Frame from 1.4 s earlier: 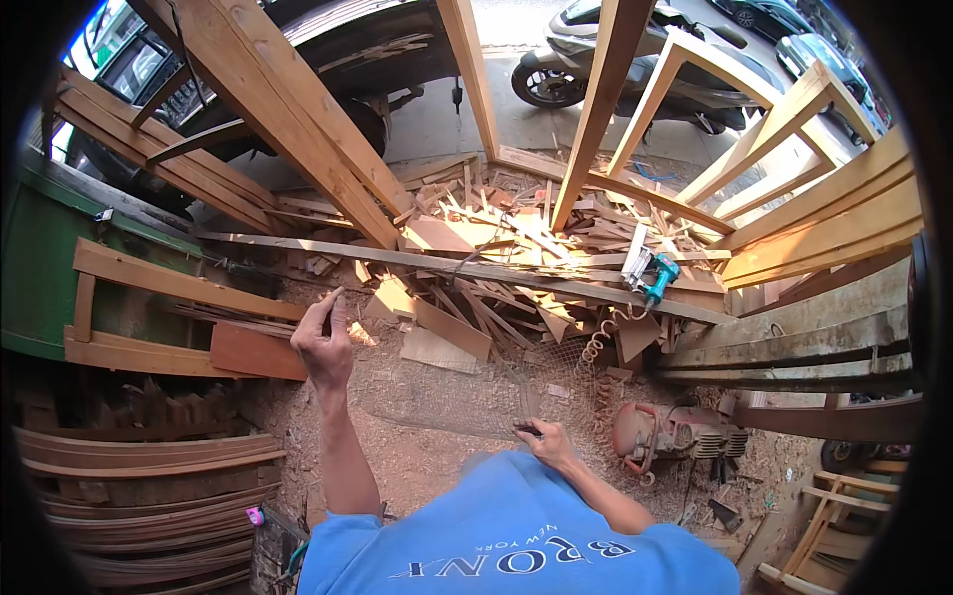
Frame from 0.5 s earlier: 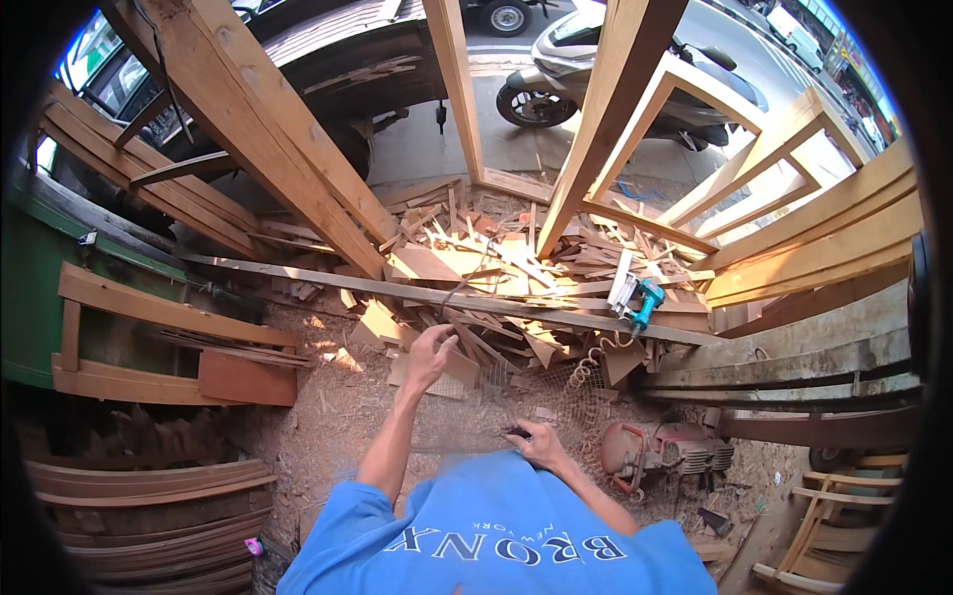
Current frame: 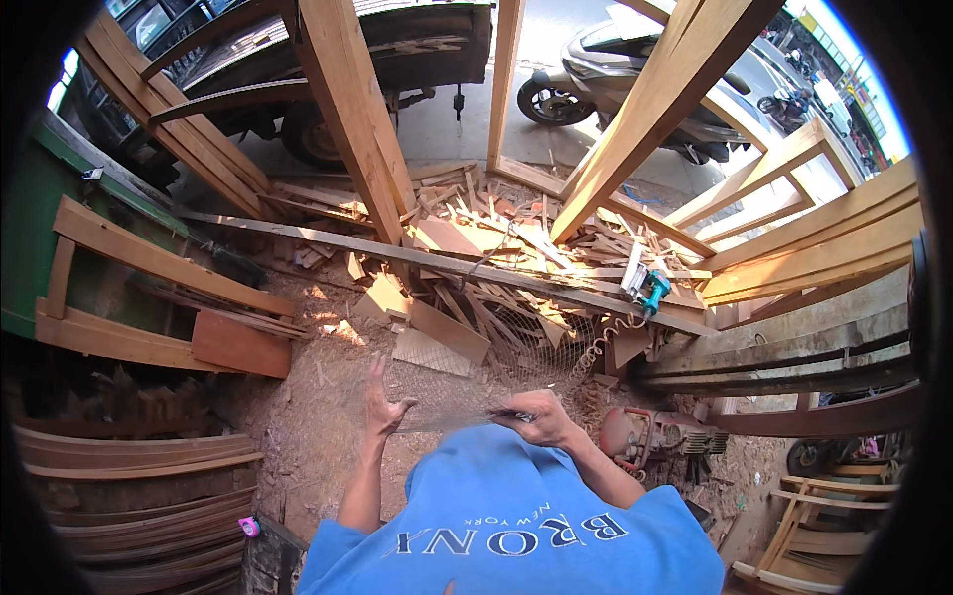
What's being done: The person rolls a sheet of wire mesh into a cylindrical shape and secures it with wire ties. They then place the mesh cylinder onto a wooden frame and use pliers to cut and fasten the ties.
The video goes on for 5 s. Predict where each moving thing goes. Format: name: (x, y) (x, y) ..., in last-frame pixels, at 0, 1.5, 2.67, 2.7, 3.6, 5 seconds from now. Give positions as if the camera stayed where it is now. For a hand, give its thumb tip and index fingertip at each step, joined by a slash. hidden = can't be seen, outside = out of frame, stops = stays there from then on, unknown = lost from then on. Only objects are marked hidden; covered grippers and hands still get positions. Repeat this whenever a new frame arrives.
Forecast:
wire mesh sheet: (462, 390) (483, 450) (464, 474) (464, 477) (459, 483) (467, 508)
left hand: (421, 400)/(383, 354) (447, 472)/(445, 401) (417, 515)/(403, 459) (415, 517)/(402, 463) (382, 527)/(369, 460) (388, 523)/(382, 512)
right hand: (498, 422)/(494, 411) (562, 476)/(586, 408) (529, 514)/(526, 459) (532, 514)/(528, 462) (540, 512)/(531, 461) (528, 494)/(555, 503)

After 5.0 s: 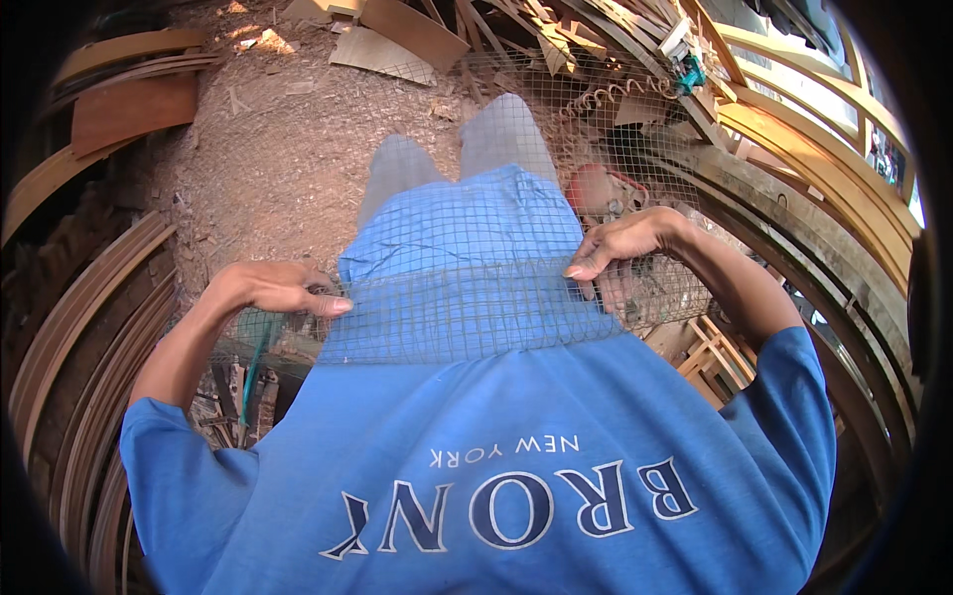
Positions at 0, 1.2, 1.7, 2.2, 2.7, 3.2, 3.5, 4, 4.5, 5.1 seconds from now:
wire mesh sheet: (462, 283) (468, 223) (454, 214) (455, 205) (443, 184) (442, 194) (473, 193) (460, 194) (451, 236) (438, 215)
left hand: (340, 316)/(324, 289) (416, 252)/(400, 230) (449, 274)/(405, 204) (443, 204)/(417, 207) (458, 223)/(430, 161) (480, 213)/(445, 188) (460, 197)/(433, 194) (451, 182)/(418, 161) (457, 263)/(431, 209) (467, 227)/(429, 203)
right hand: (565, 278)/(576, 287) (539, 257)/(511, 208) (538, 226)/(515, 219) (504, 232)/(492, 156) (473, 175)/(492, 169) (493, 161)/(501, 166) (475, 219)/(478, 157) (465, 222)/(469, 179) (463, 224)/(464, 234) (461, 190)/(471, 186)

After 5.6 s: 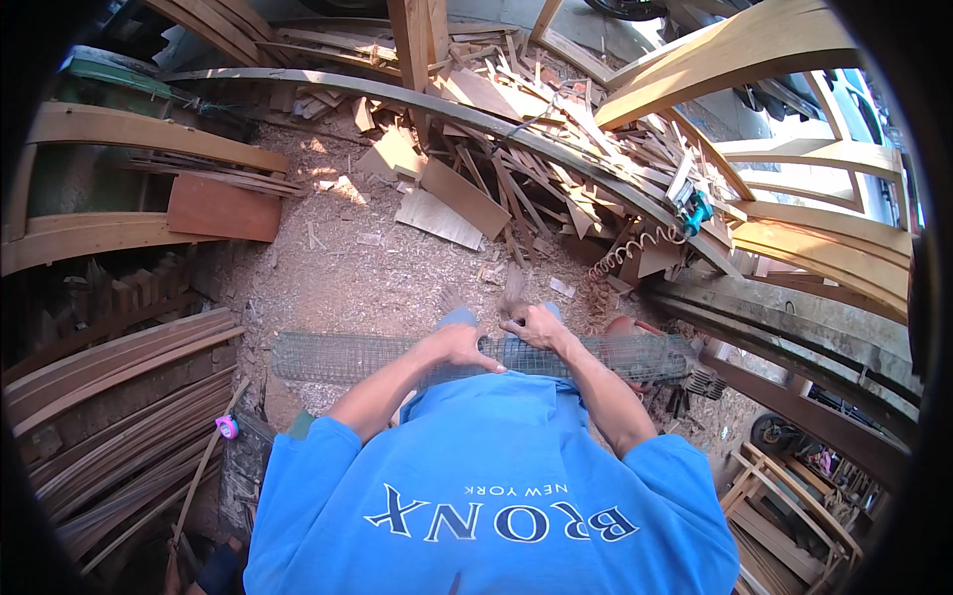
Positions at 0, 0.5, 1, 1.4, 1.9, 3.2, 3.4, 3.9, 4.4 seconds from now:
wire mesh sheet: (488, 354) (483, 338) (455, 212) (412, 90) (440, 66) (500, 138) (511, 184) (583, 320) (566, 316)
gray tie strap: (521, 126) (521, 126) (529, 121) (535, 117) (545, 120) (530, 227) (555, 273) (623, 337) (591, 321)
left hand: (498, 377)/(481, 335) (493, 371)/(486, 306) (432, 264)/(400, 231) (441, 180)/(396, 163) (457, 174)/(419, 162) (477, 211)/(440, 116) (503, 242)/(483, 142) (488, 315)/(574, 292) (522, 342)/(604, 315)
right hand: (503, 329)/(515, 328) (502, 290)/(509, 289) (618, 92)/(619, 88) (522, 146)/(518, 140) (510, 149)/(513, 152) (602, 305)/(598, 296) (650, 371)/(654, 359) (728, 273)/(722, 265) (592, 193)/(585, 185)

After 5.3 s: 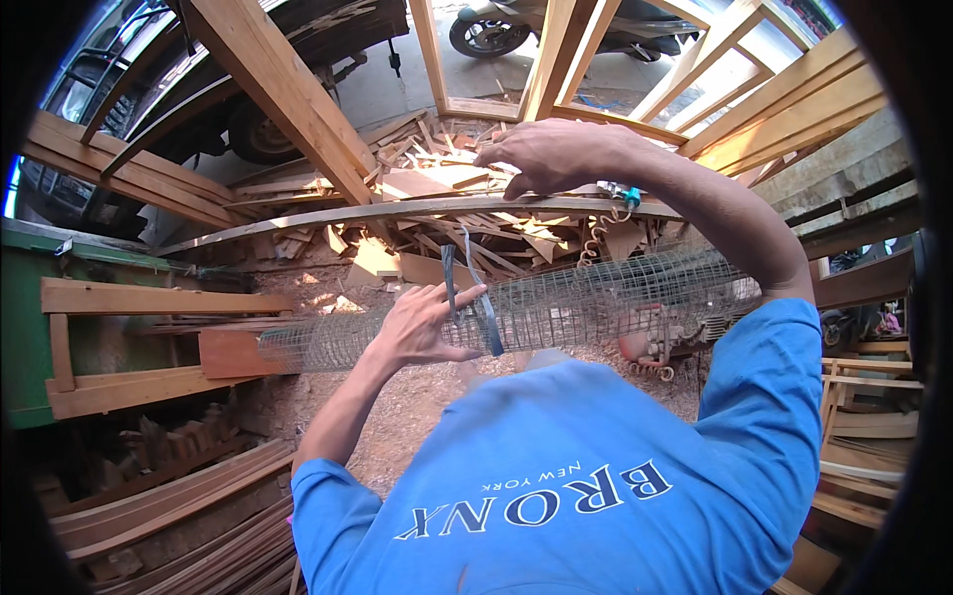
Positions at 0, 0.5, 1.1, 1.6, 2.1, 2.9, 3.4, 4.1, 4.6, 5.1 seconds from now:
wire mesh sheet: (499, 317) (474, 277) (513, 309) (568, 364) (567, 375) (530, 348) (535, 336) (497, 384) (493, 382) (505, 361)
gray tie strap: (485, 309) (459, 299) (491, 340) (530, 345) (529, 353) (520, 362) (527, 342) (512, 362) (505, 377) (523, 358)
left hand: (476, 359)/(484, 287) (432, 300)/(452, 279) (465, 345)/(491, 315) (527, 370)/(539, 339) (544, 374)/(547, 345) (501, 362)/(496, 329) (512, 338)/(509, 330) (513, 377)/(504, 365) (501, 374)/(505, 363) (531, 331)/(525, 330)
right hand: (508, 197)/(489, 158) (557, 302)/(554, 272) (493, 280)/(489, 268) (479, 229)/(474, 237) (483, 237)/(477, 245) (581, 397)/(572, 387) (559, 404)/(555, 396) (513, 398)/(509, 387) (506, 397)/(505, 385) (529, 357)/(530, 353)

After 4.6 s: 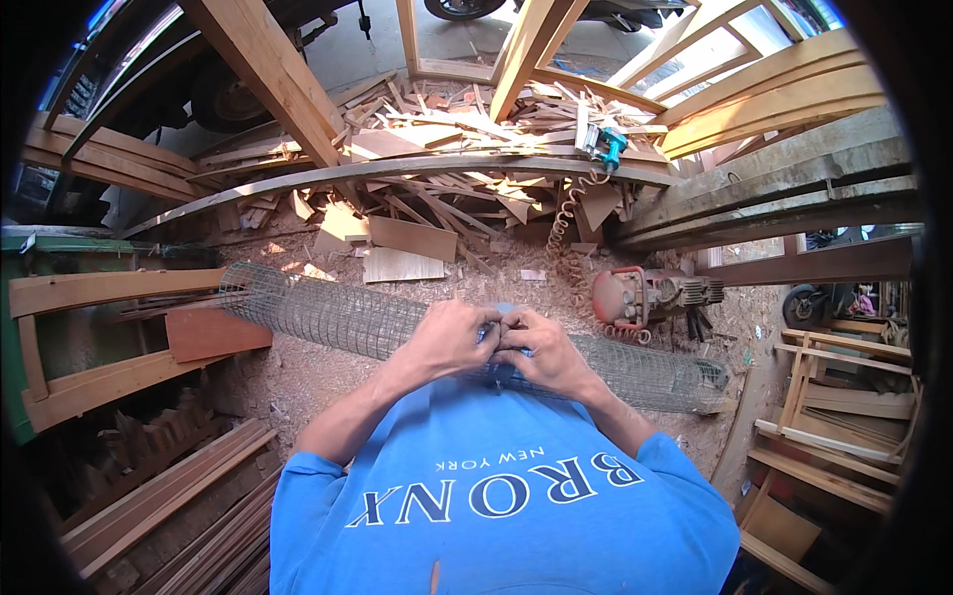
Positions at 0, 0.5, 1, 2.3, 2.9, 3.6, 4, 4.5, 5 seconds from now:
wire mesh sheet: (484, 345) (492, 323) (486, 332) (477, 323) (494, 327) (507, 302) (507, 310) (486, 310) (481, 290)
gray tie strap: (496, 339) (511, 319) (501, 342) (493, 336) (509, 336) (521, 314) (514, 308) (493, 315) (488, 306)
left hand: (492, 336)/(495, 324) (519, 290)/(513, 290) (505, 308)/(501, 307) (483, 306)/(477, 304) (502, 311)/(505, 299) (498, 303)/(510, 284) (506, 281)/(503, 278) (490, 289)/(485, 292) (472, 294)/(474, 292)
right hand: (499, 361)/(497, 348) (517, 318)/(517, 313) (505, 333)/(506, 326) (483, 290)/(481, 290) (501, 282)/(507, 286) (508, 267)/(514, 267) (518, 287)/(517, 274) (492, 306)/(502, 293) (497, 300)/(511, 293)

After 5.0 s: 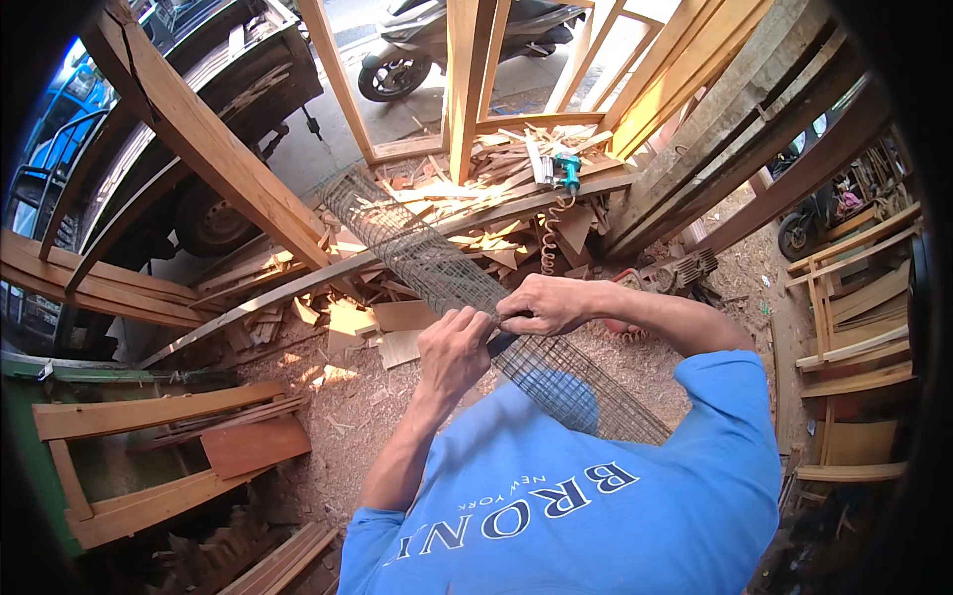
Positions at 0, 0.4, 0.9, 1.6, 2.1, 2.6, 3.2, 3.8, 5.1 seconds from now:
wire mesh sheet: (491, 327) (491, 331) (465, 373) (467, 380) (469, 387) (470, 391) (465, 382) (470, 374) (476, 374)
gray tie strap: (502, 339) (514, 357) (482, 371) (473, 377) (473, 386) (474, 388) (469, 380) (477, 371) (482, 371)
left hand: (485, 334)/(486, 331) (480, 364)/(483, 362) (470, 365)/(468, 362) (463, 354)/(449, 344) (465, 366)/(457, 363) (471, 359)/(458, 367) (453, 351)/(451, 356) (462, 353)/(459, 353) (466, 354)/(464, 355)
right hand: (508, 331)/(518, 322) (529, 344)/(542, 338) (479, 345)/(488, 352) (454, 348)/(458, 349) (453, 357)/(454, 354) (474, 372)/(458, 357) (460, 361)/(455, 352) (465, 353)/(465, 344) (469, 347)/(465, 343)

